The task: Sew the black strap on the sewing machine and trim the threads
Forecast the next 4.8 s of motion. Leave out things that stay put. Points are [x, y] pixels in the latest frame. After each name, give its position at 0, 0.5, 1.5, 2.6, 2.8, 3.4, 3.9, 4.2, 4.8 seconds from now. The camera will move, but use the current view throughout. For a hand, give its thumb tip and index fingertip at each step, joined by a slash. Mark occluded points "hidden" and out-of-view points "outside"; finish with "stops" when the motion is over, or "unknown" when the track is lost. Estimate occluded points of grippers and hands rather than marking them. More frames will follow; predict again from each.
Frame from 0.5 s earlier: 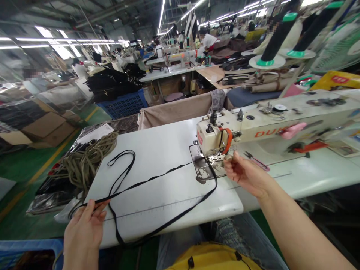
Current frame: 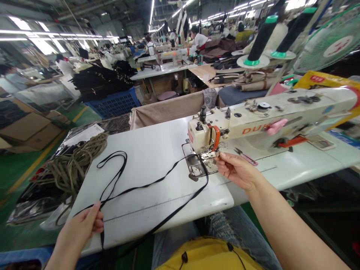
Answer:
long black strap: [132, 189] [126, 192] [187, 205] [176, 204] [175, 204] [179, 202] [182, 202] [184, 200] [185, 199]
left hand: [102, 203]/[100, 215] [161, 183]/[159, 174] [191, 213]/[191, 211] [179, 209]/[176, 201] [177, 208]/[173, 199] [178, 209]/[177, 215] [181, 212]/[182, 203] stops
right hand: [219, 154]/[219, 157] [218, 157]/[213, 163] [187, 185]/[185, 185] [187, 184]/[185, 185] [186, 185]/[185, 186] [181, 187]/[180, 185] [184, 183]/[186, 187] [187, 179]/[191, 184] [191, 179]/[193, 182]

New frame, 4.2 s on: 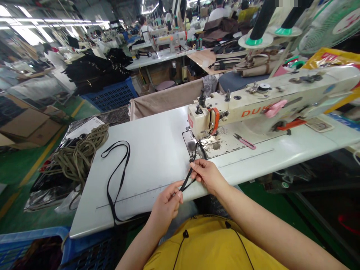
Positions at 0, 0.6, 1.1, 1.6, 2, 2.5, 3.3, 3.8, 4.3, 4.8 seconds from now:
long black strap: [186, 181] [187, 180] [182, 181] [154, 187] [132, 188] [119, 211] [159, 187] [165, 186] [166, 188] [167, 183]
pink thread snips: [244, 142] [244, 142] [244, 142] [244, 142] [248, 142] [242, 142] [188, 184] [176, 179] [176, 173] [178, 173]
left hand: [184, 191]/[185, 184] [186, 190]/[184, 183] [178, 192]/[179, 190] [148, 193]/[149, 193] [122, 196]/[122, 192] [110, 217]/[111, 223] [160, 195]/[164, 185] [167, 195]/[169, 189] [172, 200]/[172, 194] [172, 190]/[166, 197]
right hand: [189, 162]/[192, 168] [192, 162]/[194, 165] [200, 164]/[198, 164] [235, 148]/[233, 148] [249, 144]/[247, 140] [245, 145]/[245, 142] [185, 187]/[189, 189] [168, 183]/[171, 189] [165, 183]/[170, 184] [167, 183]/[172, 184]

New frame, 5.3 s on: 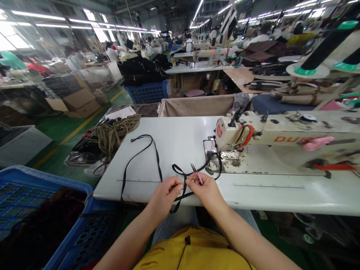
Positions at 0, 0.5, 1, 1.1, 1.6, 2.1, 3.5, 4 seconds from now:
long black strap: [184, 184] [184, 184] [185, 183] [185, 183] [187, 181] [187, 178] [177, 173] [159, 153]
pink thread snips: [197, 175] [196, 177] [193, 183] [193, 183] [192, 183] [196, 179] [201, 181] [242, 178]
left hand: [183, 185]/[181, 191] [184, 178]/[181, 185] [186, 179]/[183, 185] [188, 180]/[184, 186] [188, 183]/[186, 190] [188, 183]/[186, 187] [172, 169]/[171, 175] [158, 161]/[158, 164]
right hand: [187, 180]/[188, 183] [189, 180]/[191, 181] [195, 185]/[198, 187] [195, 185]/[197, 187] [199, 186]/[198, 189] [199, 182]/[201, 186] [202, 183]/[206, 186] [240, 179]/[243, 180]

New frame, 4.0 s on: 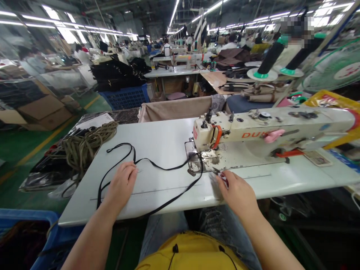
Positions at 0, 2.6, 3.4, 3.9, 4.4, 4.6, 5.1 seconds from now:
long black strap: [137, 161] [141, 162] [146, 151] [148, 154] [161, 165] [162, 167] [191, 170]
pink thread snips: [220, 175] [240, 167] stops
left hand: [136, 170]/[136, 174] [191, 147]/[194, 148] [175, 143]/[175, 143] [177, 151]/[177, 152] [191, 167]/[190, 170] [191, 168]/[189, 172] [184, 163]/[181, 170]

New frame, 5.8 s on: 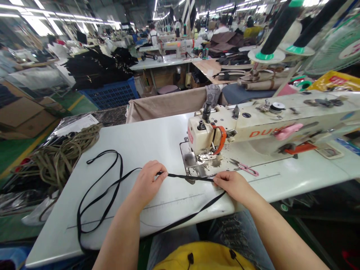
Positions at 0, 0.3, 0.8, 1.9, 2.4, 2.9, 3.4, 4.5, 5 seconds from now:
long black strap: [180, 176] [180, 176] [177, 174] [170, 176] [173, 175] [171, 171] [161, 168] [163, 168] [191, 182]
pink thread snips: [244, 168] [244, 168] [244, 168] [244, 168] [244, 168] [244, 168] [244, 168] [224, 171] [205, 172]
left hand: [166, 171]/[164, 177] [165, 170]/[164, 176] [163, 169]/[163, 176] [166, 171]/[166, 176] [162, 169]/[163, 174] [155, 164]/[155, 169] [152, 163]/[152, 159] [184, 178]/[190, 175] [187, 177]/[188, 178]
right hand: [214, 179]/[218, 188] [214, 179]/[219, 188] [214, 179]/[215, 186] [172, 173]/[170, 180] [185, 177]/[186, 184] [196, 175]/[193, 181] [226, 181]/[220, 186] [228, 174]/[227, 172] [206, 175]/[209, 175]

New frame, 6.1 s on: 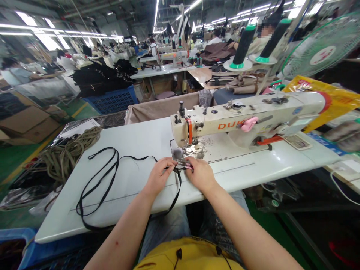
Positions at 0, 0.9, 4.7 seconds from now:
long black strap: [177, 172] [178, 172] [139, 160]

